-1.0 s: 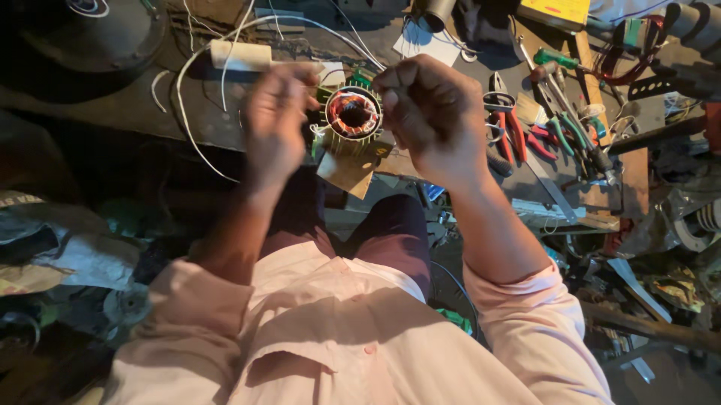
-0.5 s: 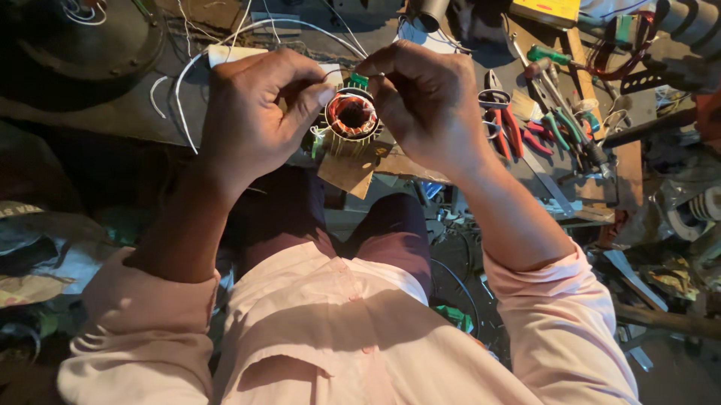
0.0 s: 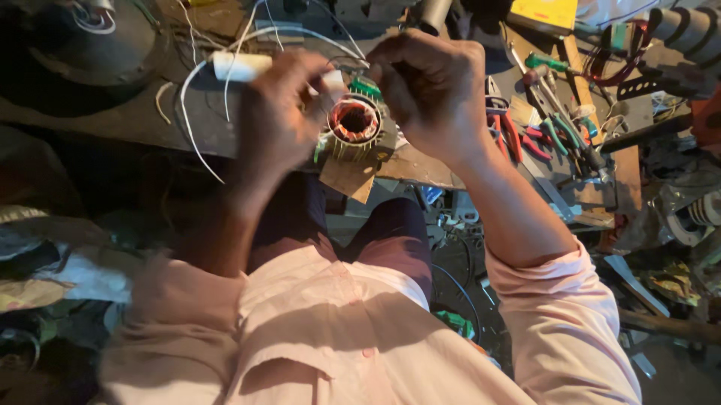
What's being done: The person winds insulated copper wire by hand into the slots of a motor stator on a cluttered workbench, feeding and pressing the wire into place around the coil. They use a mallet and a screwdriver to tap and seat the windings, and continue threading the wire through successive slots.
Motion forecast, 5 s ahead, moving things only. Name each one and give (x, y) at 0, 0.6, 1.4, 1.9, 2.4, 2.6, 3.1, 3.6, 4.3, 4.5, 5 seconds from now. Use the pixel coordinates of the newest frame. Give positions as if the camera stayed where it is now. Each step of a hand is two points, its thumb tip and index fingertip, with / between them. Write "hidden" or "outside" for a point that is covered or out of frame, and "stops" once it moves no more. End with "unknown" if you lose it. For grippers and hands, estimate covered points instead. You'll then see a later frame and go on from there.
thin piece of wire: (354, 61) (366, 100) (375, 130) (362, 119) (361, 118) (360, 121) (359, 117) (369, 112) (356, 86) (353, 78) (349, 77)
left hand: (344, 96)/(335, 76) (356, 139)/(360, 135) (359, 139)/(359, 132) (355, 139)/(356, 133) (356, 140)/(359, 132) (355, 142)/(359, 132) (349, 148)/(354, 139) (353, 143)/(353, 143) (354, 69)/(350, 72) (354, 68)/(350, 69) (350, 70)/(345, 76)
right hand: (378, 64)/(372, 67) (409, 79)/(403, 80) (383, 138)/(382, 131) (387, 94)/(383, 89) (372, 104)/(371, 96) (369, 110)/(365, 97) (357, 95)/(359, 93) (361, 87)/(357, 85) (356, 114)/(350, 120) (356, 113)/(355, 120) (361, 123)/(358, 117)

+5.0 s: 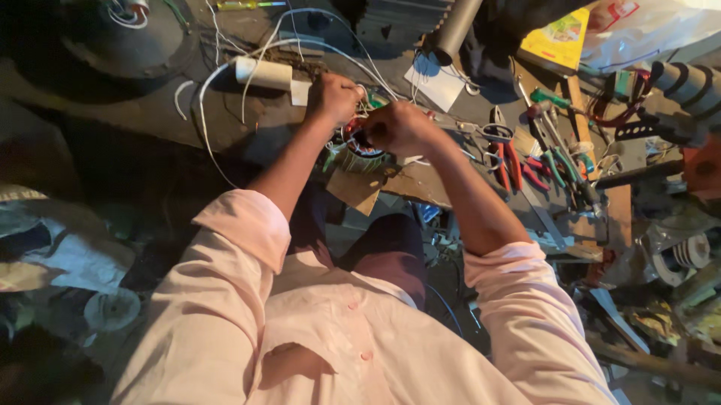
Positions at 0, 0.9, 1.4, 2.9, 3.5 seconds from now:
thin piece of wire: (363, 94) (378, 93) (376, 93) (371, 101) hidden
left hand: (365, 88)/(359, 93) (374, 91)/(369, 90) (373, 94)/(366, 91) (352, 124)/(365, 118) (366, 125)/(372, 116)
right hand: (371, 139)/(369, 134) (371, 114)/(370, 110) (367, 117)/(368, 107) (365, 138)/(374, 136) (358, 167)/(362, 161)

